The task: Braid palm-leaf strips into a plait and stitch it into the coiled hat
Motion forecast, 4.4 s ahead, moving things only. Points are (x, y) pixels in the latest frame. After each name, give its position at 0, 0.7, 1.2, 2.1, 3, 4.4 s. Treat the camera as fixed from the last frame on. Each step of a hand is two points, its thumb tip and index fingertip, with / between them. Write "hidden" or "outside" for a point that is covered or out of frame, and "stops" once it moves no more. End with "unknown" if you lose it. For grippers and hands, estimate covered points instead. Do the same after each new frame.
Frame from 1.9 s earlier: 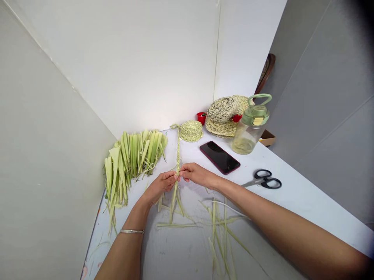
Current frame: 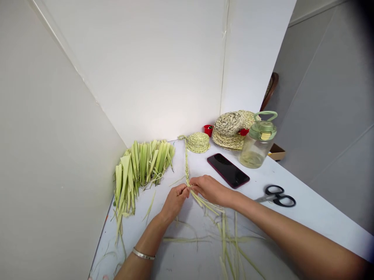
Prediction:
narrow pale palm-leaf strip: hidden hidden (222, 242) (224, 267) (202, 220) (203, 260)
right hand: (193, 190)/(195, 194) (200, 204)/(193, 204) (237, 227)/(248, 237) (232, 233)/(227, 234) (188, 199)/(192, 200) (240, 231)/(248, 241)

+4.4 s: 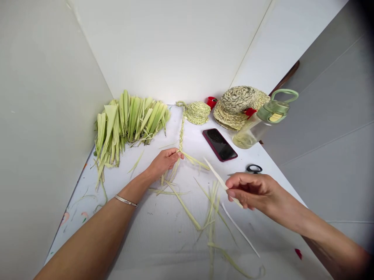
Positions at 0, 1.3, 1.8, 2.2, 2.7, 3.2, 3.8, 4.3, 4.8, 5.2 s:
braided palm-leaf plait: (182, 137) (180, 134) (182, 133) (182, 135) (184, 134) (185, 132) (187, 133) stops
wide tapered palm-leaf strip: (221, 181) (223, 206) (243, 195) (243, 207) (245, 209) (203, 187) (191, 180) (187, 175) (187, 177) (188, 180)
right hand: (228, 190)/(230, 198) (214, 188)/(216, 187) (243, 186)/(240, 184) (241, 194)/(247, 199) (242, 190)/(239, 194) (192, 163)/(196, 172) (187, 159)/(189, 168) (187, 153)/(185, 153) stops

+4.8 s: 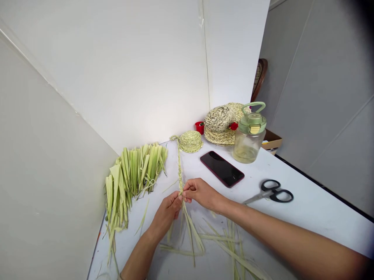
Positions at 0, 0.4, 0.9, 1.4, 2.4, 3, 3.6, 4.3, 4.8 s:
left hand: (184, 193)/(185, 204) (179, 198)/(178, 209) (191, 204)/(190, 221) (184, 191)/(184, 205) (189, 196)/(190, 206) (190, 199)/(190, 210) (191, 209)/(193, 223) (188, 195)/(188, 208) (188, 195)/(191, 203)
right hand: (183, 194)/(185, 196) (186, 196)/(185, 197) (183, 194)/(185, 193) (181, 194)/(186, 194) (186, 222)/(193, 228) (186, 198)/(190, 202) (185, 196)/(188, 199) (185, 197)/(189, 198) (201, 188)/(203, 192)

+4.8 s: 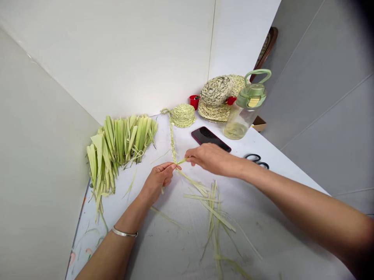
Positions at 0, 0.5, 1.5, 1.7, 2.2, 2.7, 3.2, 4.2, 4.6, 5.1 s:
thin palm-leaf strip: hidden hidden (179, 168) (170, 168) (169, 191) (168, 208) (187, 217) hidden hidden hidden
long pale palm-leaf strip: hidden hidden hidden hidden hidden hidden hidden (195, 207) (198, 206) (169, 181)
right hand: (191, 159)/(192, 162) (217, 218)/(222, 230) (177, 163)/(182, 165) (178, 163)/(180, 164) (181, 177)/(176, 179) (178, 190)/(181, 196) (184, 197)/(181, 203) (205, 189)/(202, 192) (205, 178)/(197, 184) (188, 169)/(189, 173)

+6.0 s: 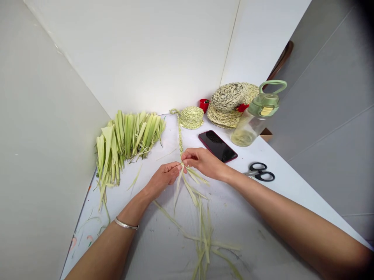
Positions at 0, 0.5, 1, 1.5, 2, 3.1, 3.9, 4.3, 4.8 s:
long pale palm-leaf strip: (178, 187) (178, 187) (184, 193) hidden hidden hidden hidden hidden hidden
left hand: (184, 165)/(184, 175) (185, 163)/(182, 175) (186, 169)/(180, 179) (189, 167)/(181, 178) (186, 166)/(182, 177) (182, 177)/(179, 188) (188, 167)/(182, 179) (187, 170)/(179, 180) (190, 168)/(185, 180)
right hand: (185, 160)/(185, 162) (182, 168)/(187, 171) (187, 171)/(189, 181) (182, 186)/(192, 197) (184, 175)/(183, 158) (183, 167)/(185, 172) (182, 166)/(185, 170) (194, 172)/(192, 177) (199, 174)/(190, 176)

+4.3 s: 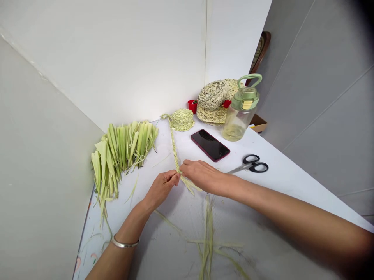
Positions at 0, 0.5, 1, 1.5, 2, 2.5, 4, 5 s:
left hand: (181, 173)/(174, 185) (183, 172)/(180, 184) (184, 171)/(185, 182) (182, 172)/(184, 181) (182, 178)/(182, 188) (186, 188)/(184, 197) (181, 179)/(183, 190) (182, 178)/(185, 188)

